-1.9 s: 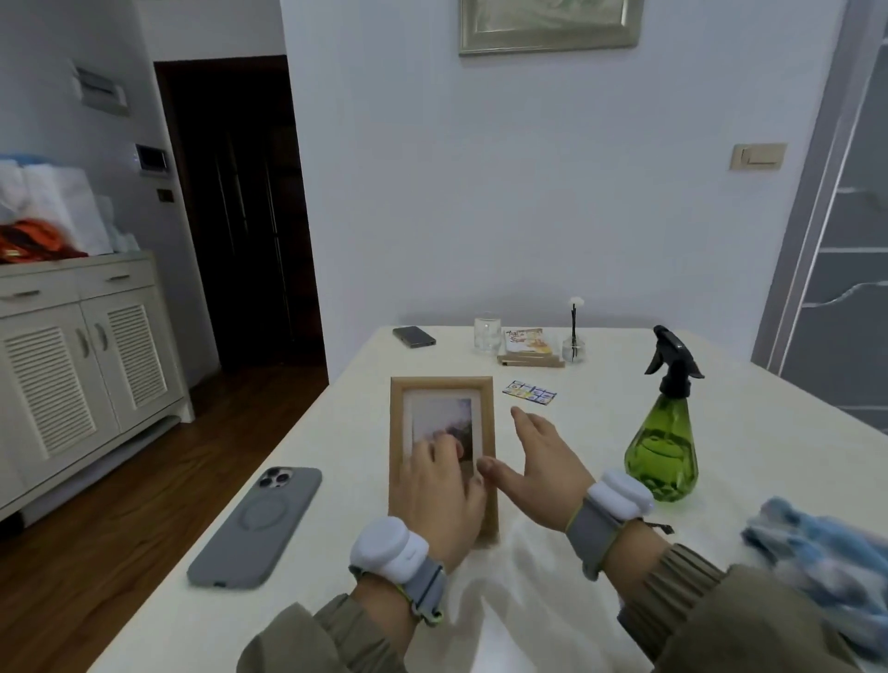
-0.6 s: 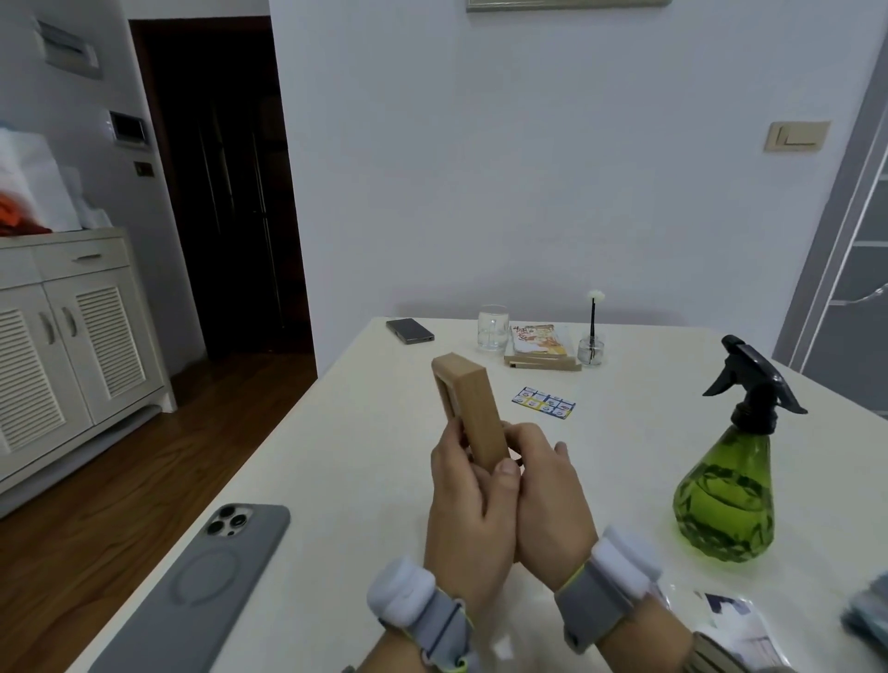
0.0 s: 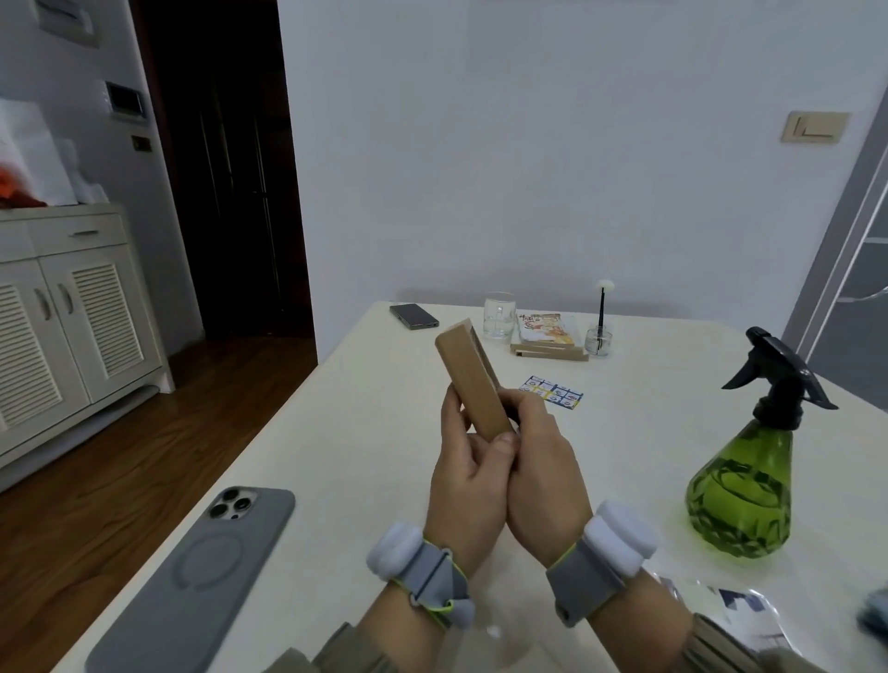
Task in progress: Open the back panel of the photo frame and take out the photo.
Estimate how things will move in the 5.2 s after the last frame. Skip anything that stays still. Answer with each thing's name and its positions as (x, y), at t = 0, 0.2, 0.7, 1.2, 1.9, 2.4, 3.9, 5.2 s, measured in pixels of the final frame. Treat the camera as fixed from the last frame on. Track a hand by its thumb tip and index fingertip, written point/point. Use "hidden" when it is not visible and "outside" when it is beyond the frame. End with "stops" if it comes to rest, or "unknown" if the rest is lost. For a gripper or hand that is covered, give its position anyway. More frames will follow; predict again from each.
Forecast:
wooden photo frame: (480, 400) (474, 403) (481, 420) (488, 441) (467, 440) (460, 446) (422, 432) (510, 404)
black and brown frame back panel: hidden (481, 382) (476, 410) (488, 437) (474, 429) (492, 413) (528, 448) hidden
pink and purple picture print: hidden hidden hidden hidden hidden (462, 442) (429, 432) hidden
left hand: (514, 435)/(491, 370) (508, 430)/(486, 376) (480, 430)/(460, 406) (467, 426)/(465, 414) (466, 436)/(451, 426) (458, 433)/(434, 425) (417, 422)/(387, 413) (530, 466)/(512, 403)
right hand: (474, 431)/(481, 398) (468, 430)/(472, 399) (485, 444)/(478, 390) (499, 449)/(493, 415) (451, 471)/(471, 419) (529, 442)/(503, 402) (525, 472)/(546, 444) (514, 416)/(503, 397)

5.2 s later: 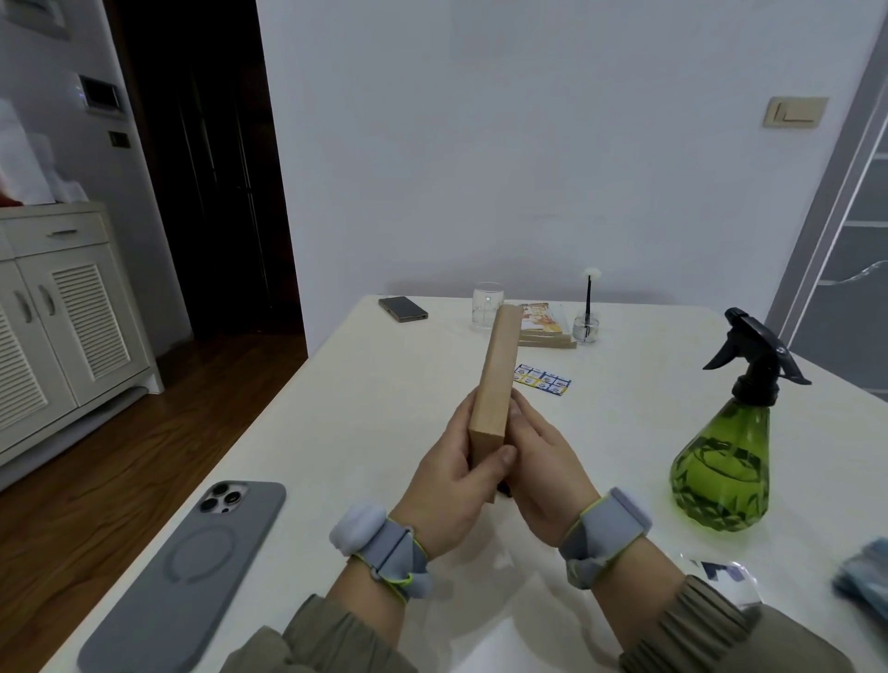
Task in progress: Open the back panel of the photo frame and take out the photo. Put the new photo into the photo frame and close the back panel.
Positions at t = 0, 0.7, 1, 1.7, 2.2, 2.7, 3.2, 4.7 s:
wooden photo frame: (495, 389) (488, 389) (478, 393) (419, 409) (422, 407) (474, 414) (492, 440) (598, 628)
pink and purple picture print: hidden (522, 396) (511, 400) (504, 439) (497, 446) (513, 444) stops
photo of people with white back: (721, 581) (721, 581) (721, 581) (721, 581) (721, 581) (721, 581) hidden (711, 648)
left hand: (515, 449)/(498, 388) (496, 438)/(480, 385) (488, 434)/(471, 394) (409, 422)/(396, 416) (412, 420)/(394, 406) (447, 401)/(442, 406) (469, 457)/(470, 450) (563, 648)/(548, 628)
right hand: (500, 401)/(489, 384) (507, 402)/(484, 391) (493, 431)/(483, 394) (512, 475)/(512, 458) (492, 448)/(497, 426) (504, 439)/(523, 398) (533, 440)/(551, 407) (815, 588)/outside

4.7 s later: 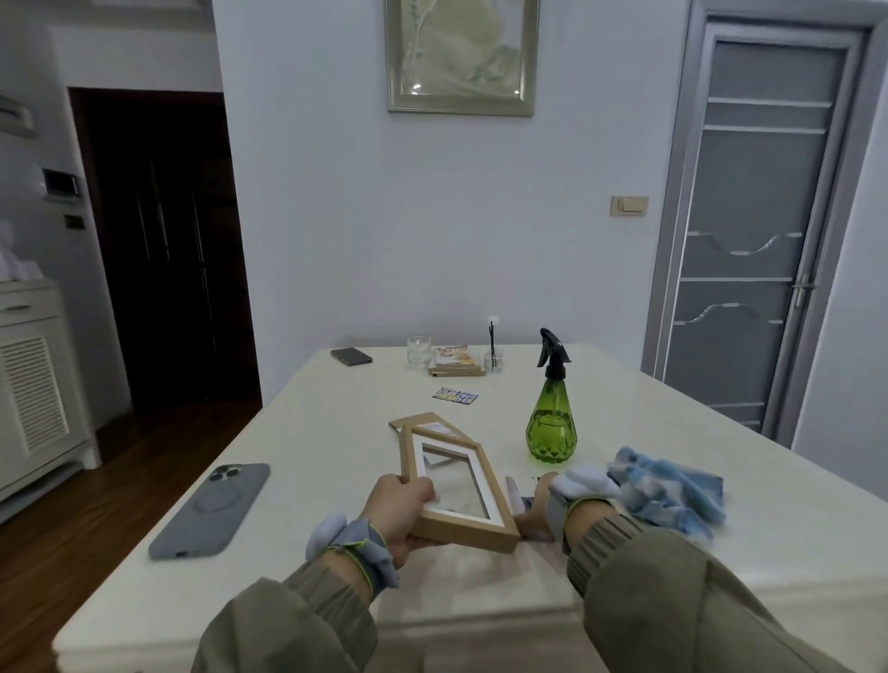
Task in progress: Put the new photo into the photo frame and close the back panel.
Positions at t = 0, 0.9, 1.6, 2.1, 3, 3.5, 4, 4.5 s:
wooden photo frame: (457, 486) (457, 490) (456, 490) (441, 484) (442, 473) (442, 470) (442, 470) (428, 466)
photo of people with white back: (522, 500) (528, 506) (519, 481) (489, 443) (435, 451) (437, 458) (437, 456) (425, 457)
left hand: (438, 495)/(433, 492) (441, 498)/(430, 493) (439, 500)/(434, 495) (428, 493)/(423, 492) (433, 453)/(430, 470) (431, 481)/(428, 475) (429, 479)/(424, 474) (408, 476)/(405, 470)
right hand: (572, 463)/(562, 503) (527, 526)/(547, 510) (527, 478)/(544, 474) (513, 432)/(512, 434) (436, 445)/(453, 483) (450, 465)/(433, 454) (445, 470)/(432, 464) (449, 445)/(443, 445)

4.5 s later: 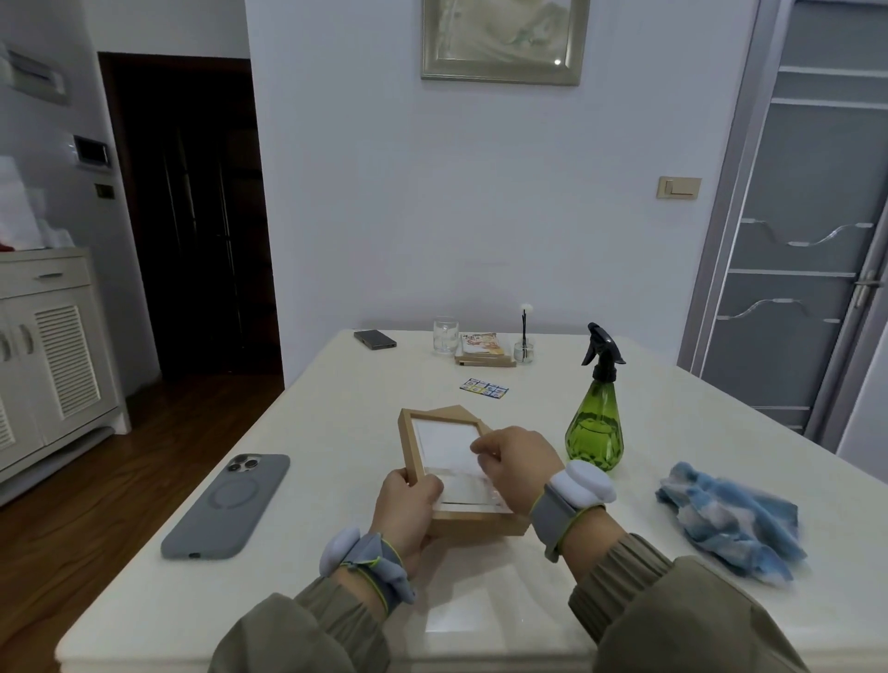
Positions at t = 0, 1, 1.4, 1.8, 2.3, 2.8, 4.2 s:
wooden photo frame: (459, 472) (415, 441) (424, 443) (440, 445) (483, 487) (516, 516) (482, 498)
pink and purple picture print: hidden (463, 428) (480, 440) (516, 467) (584, 545) (592, 633) (591, 528)
photo of people with white back: (455, 461) (412, 435) (421, 436) (438, 438) (481, 479) (514, 509) (481, 488)
left hand: (438, 483)/(434, 474) (400, 446)/(395, 447) (406, 449)/(402, 450) (426, 451)/(419, 454) (461, 500)/(455, 496) (490, 529)/(485, 525) (459, 508)/(460, 505)
right hand: (484, 451)/(476, 449) (468, 442)/(475, 457) (487, 466)/(499, 465) (506, 486)/(526, 486) (534, 603)/(571, 571) (599, 643)/(598, 607) (627, 519)/(623, 505)

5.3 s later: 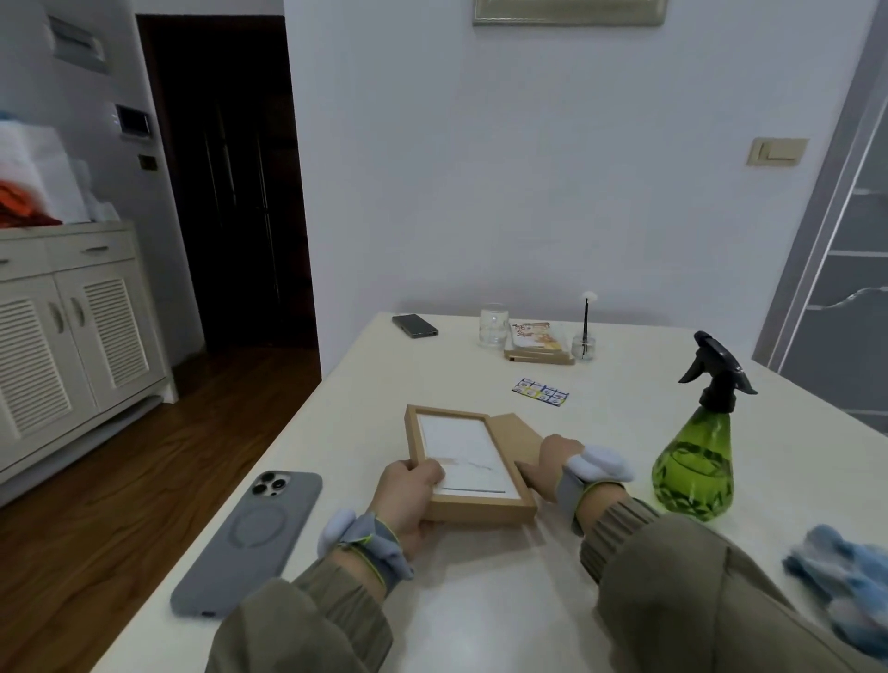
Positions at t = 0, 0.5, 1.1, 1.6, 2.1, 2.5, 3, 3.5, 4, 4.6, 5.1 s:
wooden photo frame: (466, 463) (459, 463) (461, 464) (464, 465) (472, 466) (475, 467) (479, 452) (500, 452) (492, 451) (467, 414) (492, 421)
black and brown frame back panel: (518, 444) (520, 434) (505, 422) (489, 433) (472, 447) (475, 455) (482, 446) (502, 447) (496, 446) (482, 401) hidden
photo of people with white back: (463, 455) (456, 455) (458, 456) (457, 455) hidden hidden hidden hidden hidden hidden (476, 398)
left hand: (439, 474)/(439, 470) (434, 474)/(434, 472) (447, 471)/(440, 473) (451, 471)/(439, 471) (468, 469)/(459, 471) (457, 455)/(456, 470) (477, 478)/(459, 454) (487, 475)/(481, 455) (497, 487)/(474, 449) (479, 461)/(459, 424) (520, 475)/(505, 410)
right hand: (522, 451)/(543, 471) (530, 458)/(556, 450) (533, 408)/(540, 427) (494, 429)/(497, 446) (467, 442)/(482, 474) (467, 456)/(466, 470) (489, 449)/(466, 427) (502, 433)/(494, 398) (492, 432)/(489, 399) (450, 420)/(451, 420) (489, 405)/(488, 426)

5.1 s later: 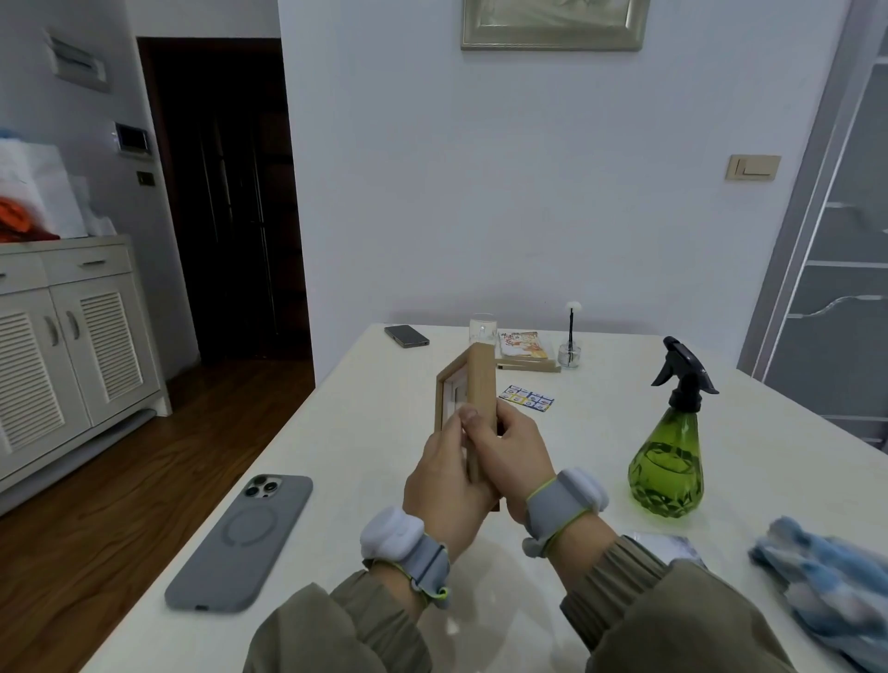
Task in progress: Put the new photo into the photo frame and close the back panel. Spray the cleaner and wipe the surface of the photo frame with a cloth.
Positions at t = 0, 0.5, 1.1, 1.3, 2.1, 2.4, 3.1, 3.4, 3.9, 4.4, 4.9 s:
wooden photo frame: (469, 420) (476, 441) (507, 439) (517, 441) (539, 442) (568, 443) (556, 442) (503, 425) (488, 427) (481, 427) (478, 428)
photo of people with white back: (454, 400) (476, 432) (506, 435) (515, 438) (537, 441) (565, 440) (553, 440) (502, 424) (489, 423) (479, 426) (476, 427)
green spray bottle: (669, 444) (669, 444) (669, 444) (669, 444) (669, 444) (669, 444) (652, 442) (600, 449) (561, 471) (569, 473) (566, 488)
left hand: (495, 471)/(482, 411) (479, 444)/(483, 422) (462, 426)/(464, 428) (475, 429)/(478, 429) (495, 424)/(498, 433) (525, 422)/(525, 431) (513, 419)/(518, 435) (464, 410)/(470, 424) (450, 408)/(451, 418) (444, 409)/(442, 420) (439, 408)/(442, 423)
right hand: (466, 406)/(465, 425) (511, 414)/(491, 432) (546, 411)/(519, 427) (554, 416)/(530, 432) (611, 381)/(640, 346) (651, 380)/(742, 334) (635, 389)/(640, 384) (557, 397)/(537, 365) (510, 412)/(513, 407) (501, 409)/(504, 402) (502, 431)/(483, 403)

